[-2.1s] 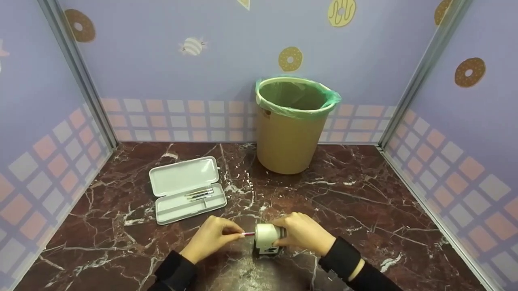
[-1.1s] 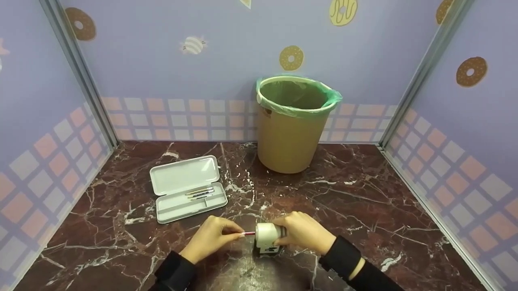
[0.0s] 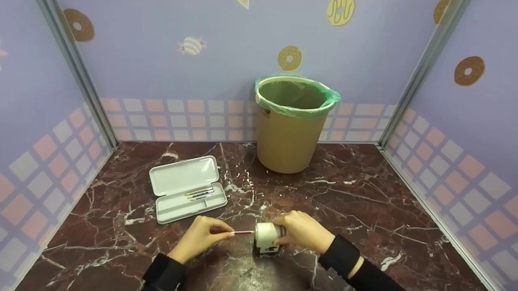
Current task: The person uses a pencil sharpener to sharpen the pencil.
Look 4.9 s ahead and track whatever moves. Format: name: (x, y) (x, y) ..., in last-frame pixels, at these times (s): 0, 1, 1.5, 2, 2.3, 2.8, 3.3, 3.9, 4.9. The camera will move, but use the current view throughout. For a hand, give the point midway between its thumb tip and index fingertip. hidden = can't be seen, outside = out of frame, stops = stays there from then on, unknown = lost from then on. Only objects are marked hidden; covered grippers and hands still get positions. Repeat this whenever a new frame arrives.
red pencil: (242, 233) (250, 211) (275, 197) (278, 195) (281, 195) (284, 197) (280, 200) (282, 198) (277, 192)
left hand: (232, 230) (243, 213) (268, 200) (271, 199) (274, 199) (276, 200) (271, 205) (199, 200) (165, 204)
right hand: (271, 233) (269, 233) (269, 228) (275, 210) (283, 195) (282, 194) (277, 196) (278, 198) (274, 190)

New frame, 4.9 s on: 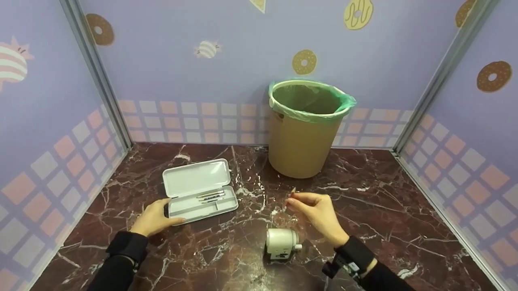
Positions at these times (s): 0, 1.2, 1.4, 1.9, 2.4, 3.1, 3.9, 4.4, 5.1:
red pencil: (290, 198) (219, 181) (213, 188) (209, 195) (209, 196) (209, 194) (210, 196) (216, 198) (216, 198)
right hand: (286, 196) (223, 178) (220, 182) (219, 190) (217, 188) (218, 189) (220, 188) (230, 184) (263, 200)

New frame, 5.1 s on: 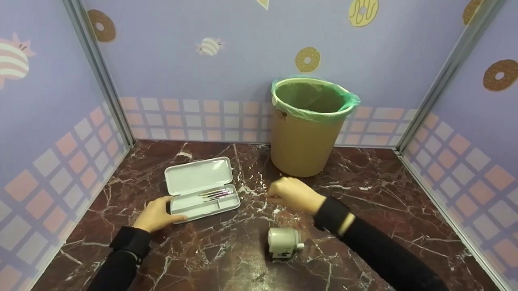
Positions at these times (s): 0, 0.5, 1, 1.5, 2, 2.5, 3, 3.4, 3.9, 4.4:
white crank pencil sharpener: (282, 242) (282, 242) (285, 246) (285, 246) (287, 234) (297, 223) (294, 218) (295, 219) (290, 232) (298, 262)
left hand: (179, 205) (179, 204) (179, 204) (180, 204) (235, 214) (277, 221) (279, 218) (280, 219) (278, 232) (283, 260)
right hand: (265, 199) (279, 228) (281, 236) (280, 237) (285, 227) (294, 214) (291, 210) (290, 212) (298, 218) (294, 237)

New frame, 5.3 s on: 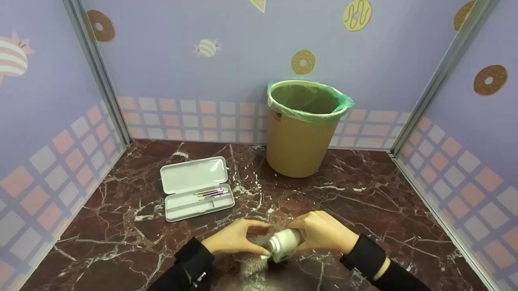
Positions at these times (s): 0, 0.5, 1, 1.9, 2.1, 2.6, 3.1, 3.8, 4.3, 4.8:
clear plastic shavings drawer: hidden hidden hidden hidden hidden hidden (296, 250) (305, 251) (330, 210) (348, 124)
left hand: (267, 236) (276, 241) stops
right hand: (288, 240) (284, 240) (282, 239) (284, 246) (283, 246) (284, 246) (288, 246) (308, 247) (330, 208) (347, 120)

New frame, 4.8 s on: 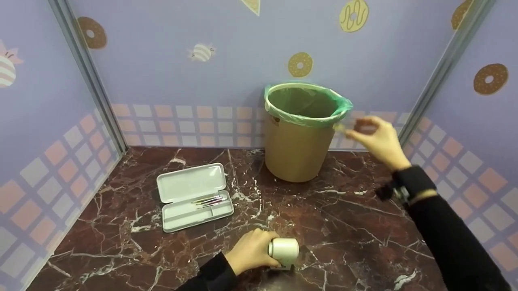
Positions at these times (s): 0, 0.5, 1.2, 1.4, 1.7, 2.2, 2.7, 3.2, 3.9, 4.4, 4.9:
clear plastic shavings drawer: (347, 128) (328, 106) (315, 104) (314, 108) (312, 109) (309, 110) (307, 113) (308, 111) (317, 107) (319, 104) (325, 105)
right hand: (346, 124) (326, 99) (315, 103) (312, 99) (309, 100) (307, 103) (304, 106) (306, 103) (318, 95) (319, 95) (326, 105)

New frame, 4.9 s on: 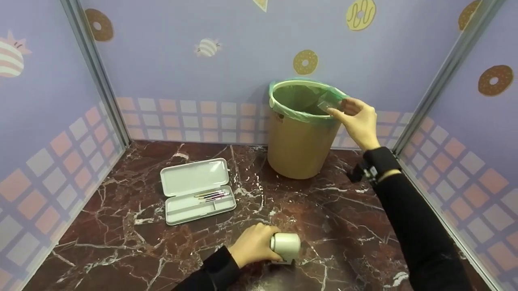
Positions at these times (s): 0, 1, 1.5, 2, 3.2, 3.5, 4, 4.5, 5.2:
clear plastic shavings drawer: (330, 103) (321, 229) (312, 252) (306, 252) (300, 253) (300, 253) hidden hidden hidden
right hand: (331, 103) (324, 226) (311, 248) (305, 247) (294, 248) (293, 249) (287, 249) stops

